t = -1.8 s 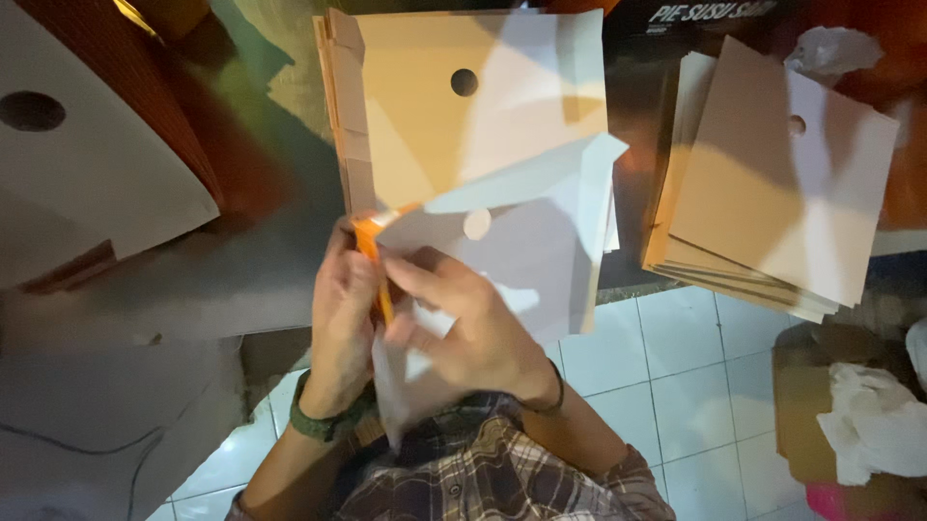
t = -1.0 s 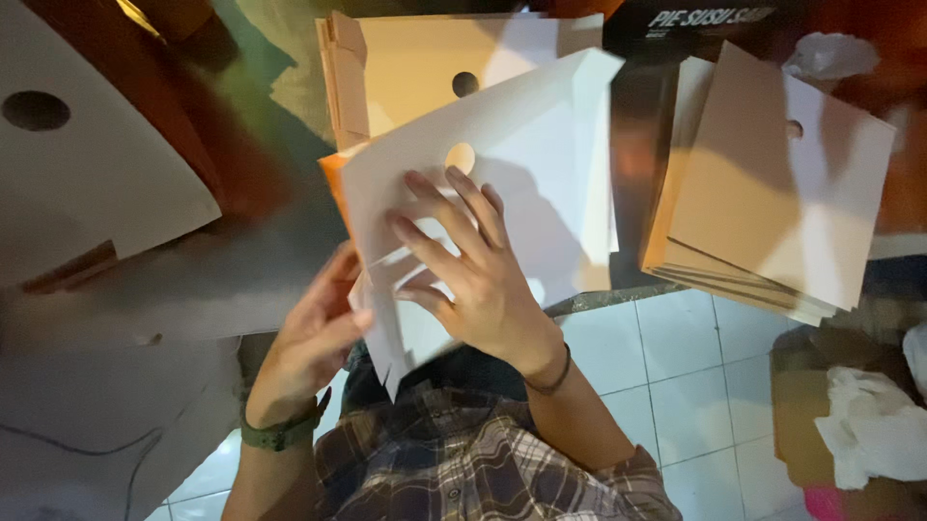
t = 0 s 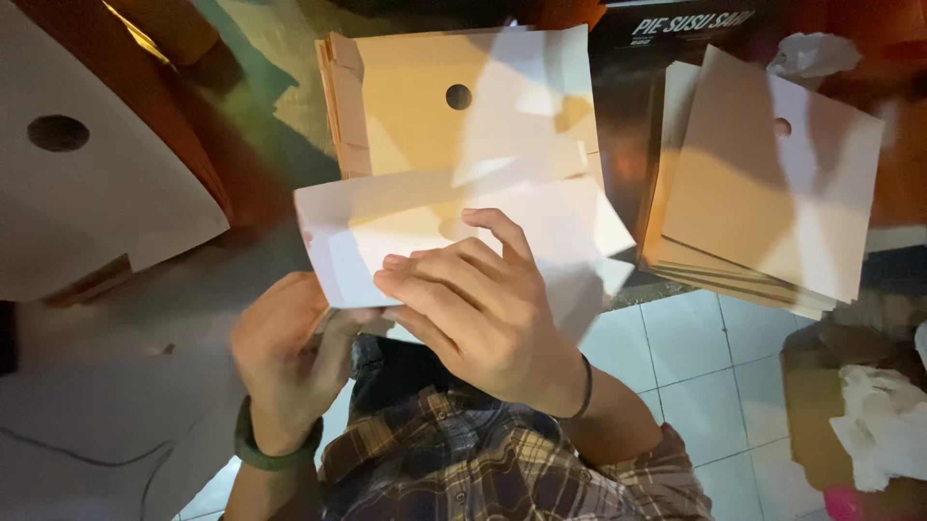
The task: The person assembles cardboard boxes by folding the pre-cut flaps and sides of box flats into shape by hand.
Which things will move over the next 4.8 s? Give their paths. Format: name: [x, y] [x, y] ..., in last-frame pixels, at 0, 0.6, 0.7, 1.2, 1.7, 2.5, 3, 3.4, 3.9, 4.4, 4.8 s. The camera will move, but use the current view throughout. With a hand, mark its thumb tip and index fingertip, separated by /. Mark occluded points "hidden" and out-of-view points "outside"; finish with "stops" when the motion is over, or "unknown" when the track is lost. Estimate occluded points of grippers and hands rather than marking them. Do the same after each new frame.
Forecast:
orange and white cardboard box flat with round hole: [463, 246] [448, 219] [426, 226] [427, 260] [469, 231] [455, 188] [444, 200] [481, 185] [481, 209] [490, 215] [485, 220]
left hand: [365, 311]/[359, 312] [309, 301]/[286, 285] [270, 313]/[241, 304] [278, 341]/[254, 330] [397, 258]/[381, 235] [367, 213]/[385, 215] [428, 216]/[426, 208] [294, 305]/[333, 274] [356, 226]/[346, 207] [374, 273]/[362, 245] [368, 283]/[363, 279]
right hand: [385, 296]/[385, 279] [399, 318]/[408, 248] [424, 320]/[449, 206] [474, 270]/[475, 235] [502, 224]/[485, 225] [617, 185]/[591, 199] [645, 179]/[621, 193] [672, 143]/[637, 162] [591, 105]/[591, 104] [413, 244]/[413, 223] [396, 253]/[395, 238]

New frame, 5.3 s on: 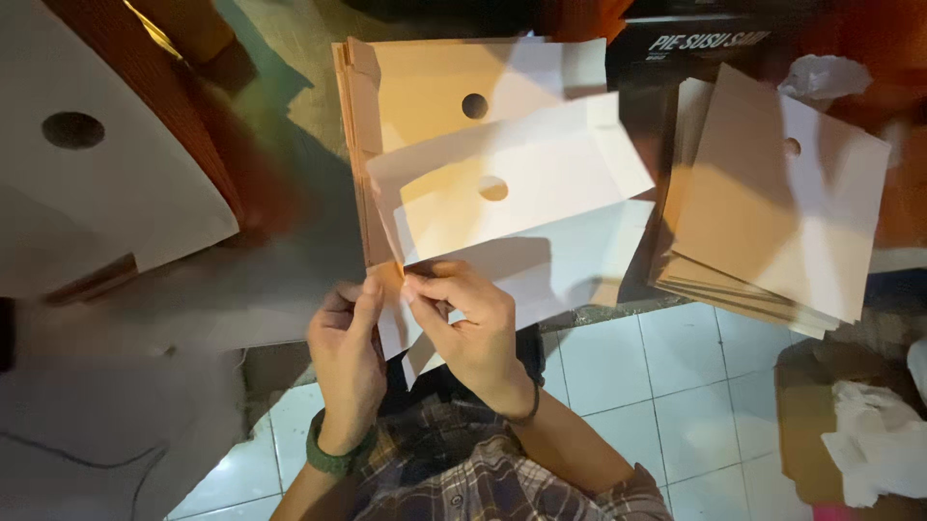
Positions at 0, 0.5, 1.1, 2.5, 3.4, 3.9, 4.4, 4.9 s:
orange and white cardboard box flat with round hole: [510, 232] [509, 210] [486, 208] [480, 197] [464, 193] [468, 187] [470, 188] [459, 197]
left hand: [368, 283]/[372, 307] [385, 276]/[383, 285] [370, 273]/[377, 273] [375, 288]/[383, 296] [389, 293]/[380, 279] [387, 292]/[380, 292] [390, 291]/[383, 290] [375, 285]/[378, 305]
right hand: [407, 289]/[404, 280] [408, 284]/[408, 272] [411, 275]/[411, 266] [416, 264]/[419, 252] [392, 275]/[388, 274] [394, 279]/[396, 279] [401, 268]/[409, 271] [395, 276]/[394, 268]

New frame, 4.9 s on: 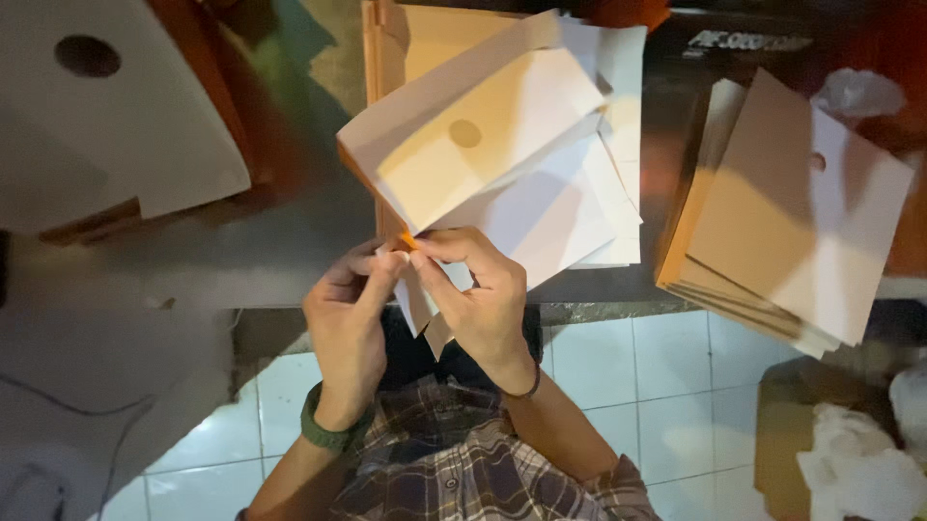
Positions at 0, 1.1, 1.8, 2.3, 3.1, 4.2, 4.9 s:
orange and white cardboard box flat with round hole: [490, 177] [505, 179] [503, 182] [500, 161] [497, 133] [537, 157] [509, 150]
left hand: [392, 258]/[392, 279] [416, 271]/[413, 272] [436, 291]/[410, 253] [385, 261]/[372, 216] [398, 254]/[394, 259] [413, 289]/[415, 283] [426, 298]/[412, 289]
right hand: [416, 250]/[416, 241] [421, 275]/[424, 264] [419, 265]/[430, 264] [399, 309]/[400, 257] [414, 280]/[416, 264] [434, 279]/[435, 257] [420, 292]/[427, 274]

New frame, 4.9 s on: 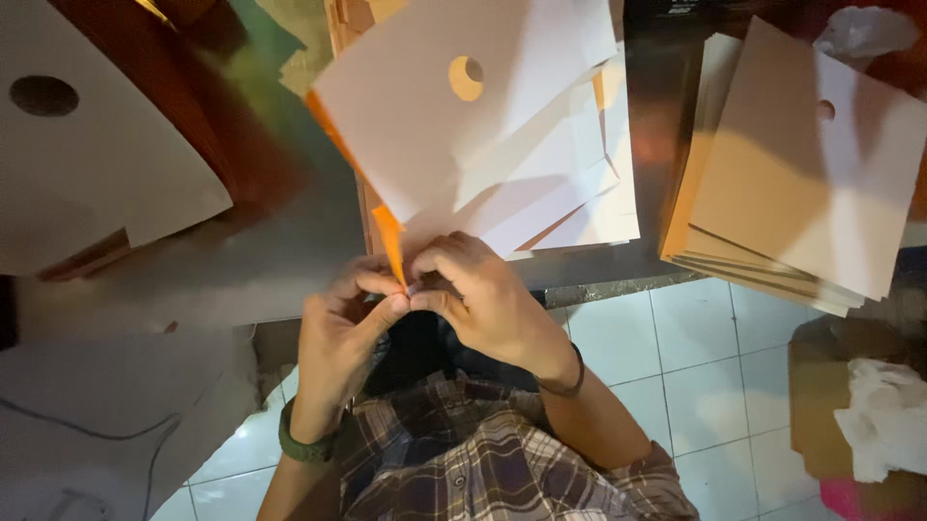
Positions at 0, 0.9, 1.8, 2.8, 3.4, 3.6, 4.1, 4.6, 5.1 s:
orange and white cardboard box flat with round hole: [478, 137] [454, 210] [451, 217] [419, 264] [408, 264] [400, 256] [428, 270] [440, 253] [444, 142]
left hand: [414, 299]/[399, 291] [241, 233]/[252, 168] [625, 240]/[608, 241] [550, 270]/[538, 263] [553, 282]/[541, 279] [538, 270]/[527, 275] [555, 289]/[550, 285] [575, 271]/[577, 261] [553, 198]/[555, 165]
right hand: [400, 296]/[408, 276] [619, 176]/[642, 137] [604, 285]/[600, 254] [583, 276]/[569, 268] [563, 292]/[572, 284] [560, 290]/[592, 257] [567, 294]/[587, 263] [583, 261]/[598, 250] [528, 268]/[537, 244]

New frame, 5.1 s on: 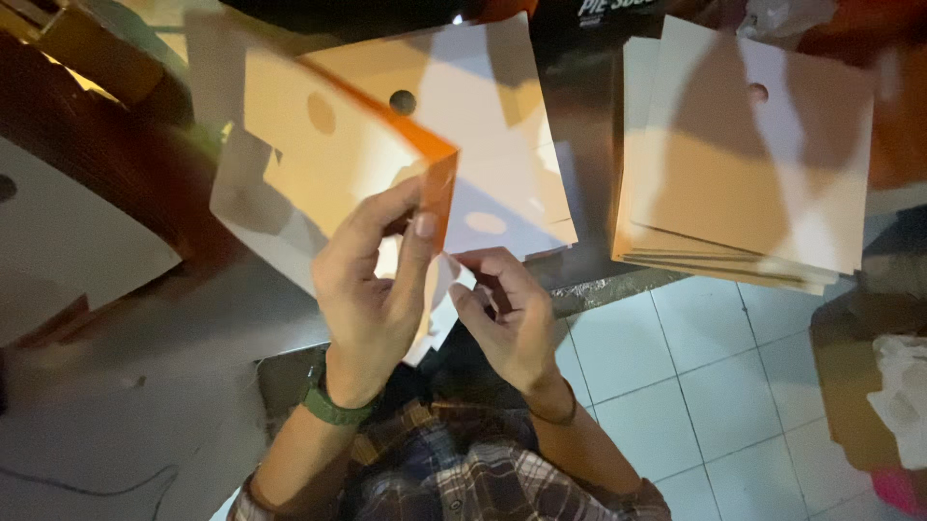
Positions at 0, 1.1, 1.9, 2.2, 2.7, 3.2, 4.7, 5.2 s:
orange and white cardboard box flat with round hole: [333, 181] [302, 177] [293, 241] [295, 242] [335, 190] [349, 184] [344, 150] [330, 164]
left hand: [428, 220]/[425, 189] [413, 250]/[396, 205] [438, 263]/[434, 257] [445, 262]/[443, 259] [454, 279]/[444, 262] [445, 263]/[453, 264] [441, 277]/[440, 275] [454, 291]/[442, 272]
right hand: [452, 287]/[459, 263] [463, 266]/[466, 256] [456, 256]/[451, 262] [463, 256]/[458, 264] [453, 270]/[466, 258] [456, 262]/[476, 262] [462, 274]/[461, 273] [460, 288]/[463, 284]

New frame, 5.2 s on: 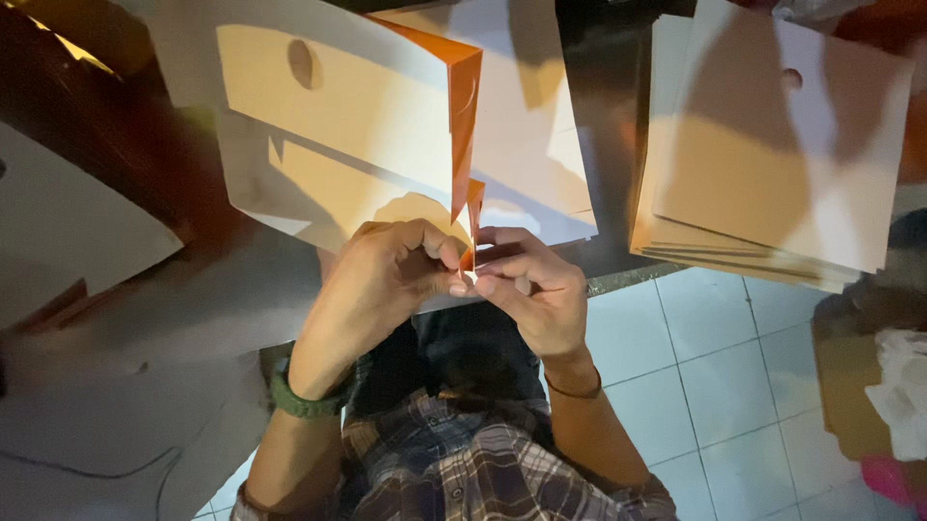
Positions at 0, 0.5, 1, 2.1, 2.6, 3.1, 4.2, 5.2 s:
orange and white cardboard box flat with round hole: [345, 148] [369, 148] [445, 113] hidden hidden hidden hidden hidden
orange and white cardboard box flat with round hole: [521, 130] [521, 130] [521, 130] [521, 130] [521, 130] [521, 130] [433, 165] [363, 304]
stack of large orange-edged box sheets: [58, 224] [58, 224] [58, 224] outside outside outside [35, 195] [35, 195]
left hand: [473, 287]/[462, 266] [484, 300]/[475, 262] [396, 299]/[328, 238] outside [3, 292]/outside outside [438, 326]/[446, 310] [298, 243]/[283, 208]
right hand: [478, 283]/[482, 279] [478, 272]/[503, 248] [493, 258]/[502, 258] [92, 287]/[48, 254] [171, 277]/[118, 266] [166, 266]/[136, 257] [423, 255]/[408, 246] [443, 395]/[429, 395]

